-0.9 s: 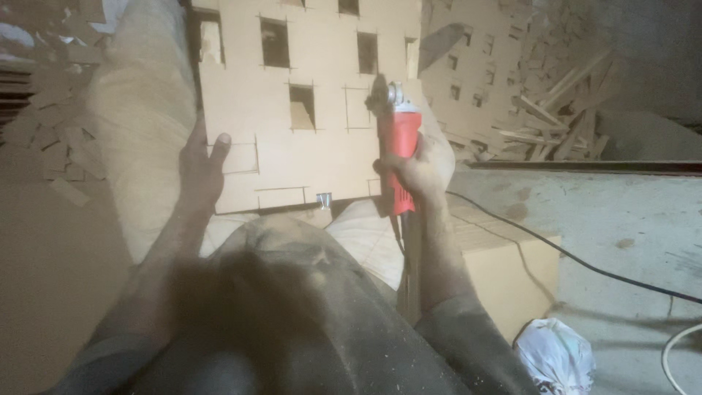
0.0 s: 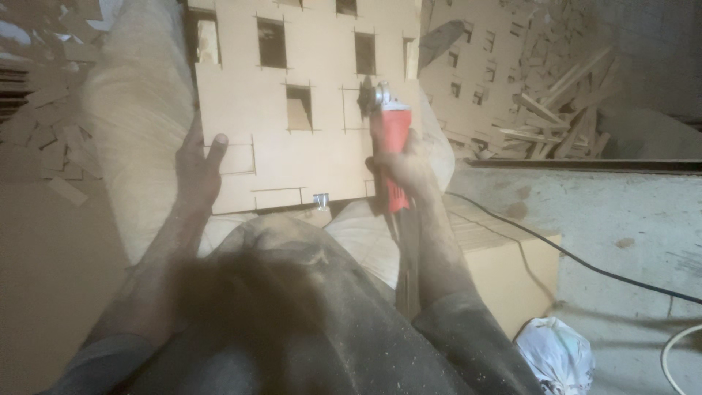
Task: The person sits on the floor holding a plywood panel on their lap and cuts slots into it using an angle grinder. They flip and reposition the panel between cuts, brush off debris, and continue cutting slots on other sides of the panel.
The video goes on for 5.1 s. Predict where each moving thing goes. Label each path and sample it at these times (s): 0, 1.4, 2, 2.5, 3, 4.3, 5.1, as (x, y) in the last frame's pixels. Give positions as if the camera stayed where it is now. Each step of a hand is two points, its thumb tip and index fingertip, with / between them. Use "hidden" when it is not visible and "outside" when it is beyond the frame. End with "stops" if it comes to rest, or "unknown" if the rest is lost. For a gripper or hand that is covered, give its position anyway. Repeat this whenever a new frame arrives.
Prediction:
red angle grinder: (392, 143) (424, 193) (419, 197) (442, 181) (431, 170) (523, 307) (537, 316)
slotted plywood panel: (310, 60) (311, 67) (312, 71) (320, 61) (320, 61) (334, 64) (309, 55)
left hand: (222, 136)/(209, 106) (216, 139)/(199, 101) (216, 138)/(196, 101) (345, 226)/(342, 187) (380, 238)/(395, 210) (323, 209)/(322, 169) (364, 63)/outside
right hand: (371, 161)/(395, 134) (400, 209)/(415, 182) (398, 209)/(415, 182) (415, 197)/(424, 168) (401, 185)/(403, 163) (499, 305)/(489, 299) (351, 256)/(362, 226)

